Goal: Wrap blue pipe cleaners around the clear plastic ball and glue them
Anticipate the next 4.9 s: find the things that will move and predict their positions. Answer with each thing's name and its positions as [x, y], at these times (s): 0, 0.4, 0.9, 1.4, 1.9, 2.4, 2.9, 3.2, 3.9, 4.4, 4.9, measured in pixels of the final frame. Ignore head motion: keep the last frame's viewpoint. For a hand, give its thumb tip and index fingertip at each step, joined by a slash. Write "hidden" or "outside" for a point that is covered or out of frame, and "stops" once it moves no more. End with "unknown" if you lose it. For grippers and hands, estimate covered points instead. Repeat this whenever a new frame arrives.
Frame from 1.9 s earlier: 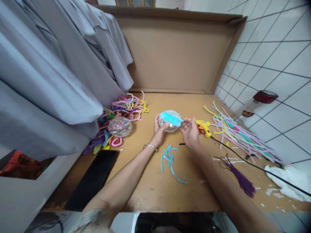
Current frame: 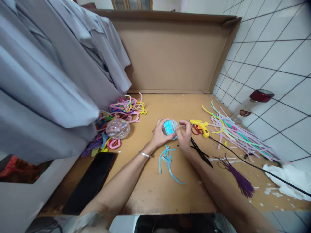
yellow hot glue gun: [201, 126] [201, 126] [201, 126] [201, 126] [201, 126] [201, 126] [201, 126] [201, 126] [198, 123] [193, 114] [194, 114]
red-handled scissors: [196, 130] [196, 130] [196, 130] [196, 130] [196, 130] [196, 130] [196, 130] [196, 130] [196, 130] [183, 124] [177, 126]
left hand: [174, 134]/[170, 121] [174, 135]/[174, 123] [177, 138]/[176, 125] [177, 138]/[176, 124] [177, 138]/[177, 125] [178, 137]/[176, 124] [175, 135]/[172, 122] [177, 141]/[171, 122] [176, 137]/[169, 121] [176, 136]/[170, 120] [171, 130]/[164, 118]
right hand: [177, 128]/[179, 124] [172, 129]/[170, 126] [175, 123]/[176, 129] [177, 125]/[172, 125] [176, 124]/[172, 125] [176, 122]/[174, 125] [180, 121]/[175, 118] [179, 122]/[175, 121] [195, 126]/[203, 127] [192, 121]/[198, 116] [192, 121]/[196, 118]

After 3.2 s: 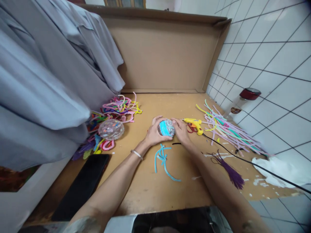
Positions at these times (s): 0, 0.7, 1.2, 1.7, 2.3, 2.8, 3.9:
clear plastic ball wrapped with blue pipe cleaners: [167, 129] [166, 128] [166, 128] [161, 124] [150, 119] [157, 122] [158, 122]
yellow hot glue gun: [195, 124] [193, 121] [187, 112] [188, 113] [184, 116] [198, 134] [201, 137]
red-handled scissors: [191, 128] [191, 128] [178, 123] [172, 125] [172, 125] [172, 125] [194, 124]
left hand: [172, 139]/[166, 121] [171, 135]/[164, 120] [171, 135]/[165, 119] [166, 129]/[158, 117] [154, 119]/[143, 113] [162, 123]/[151, 115] [163, 124]/[153, 115]
right hand: [174, 120]/[170, 120] [190, 124]/[197, 125] [186, 119]/[192, 114] [186, 120]/[190, 116] [184, 120]/[190, 118] [197, 136]/[205, 137] [199, 127]/[201, 126]

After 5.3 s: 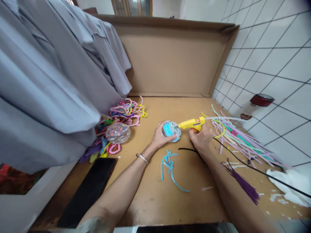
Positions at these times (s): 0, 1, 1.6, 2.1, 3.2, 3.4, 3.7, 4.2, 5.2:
left hand: [177, 137]/[170, 123] [179, 141]/[175, 126] stops

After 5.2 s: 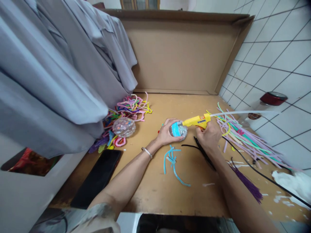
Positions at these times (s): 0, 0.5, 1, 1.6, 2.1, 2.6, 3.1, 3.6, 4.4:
yellow hot glue gun: [199, 120] [199, 121] [210, 116] [207, 124] [206, 123] [209, 127] [212, 129] stops
bunch of black pipe cleaners: [202, 151] [202, 151] [202, 151] [202, 151] [202, 151] [202, 151] [207, 155] [205, 156] [196, 157]
right hand: [199, 127]/[201, 124] [199, 127]/[201, 125] [204, 121]/[208, 120] [205, 127]/[212, 127] [205, 127]/[212, 127] [211, 128]/[217, 128] [198, 141]/[201, 142] [204, 145]/[203, 147] [194, 143]/[201, 144]

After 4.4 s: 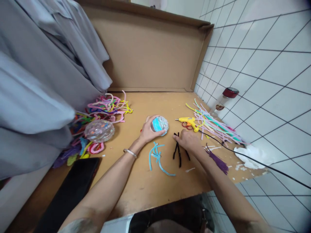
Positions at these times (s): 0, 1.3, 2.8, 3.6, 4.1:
bunch of black pipe cleaners: [178, 148] [179, 154] stops
right hand: [176, 136]/[182, 137] [166, 122]/[165, 122] [165, 125]/[163, 125] stops

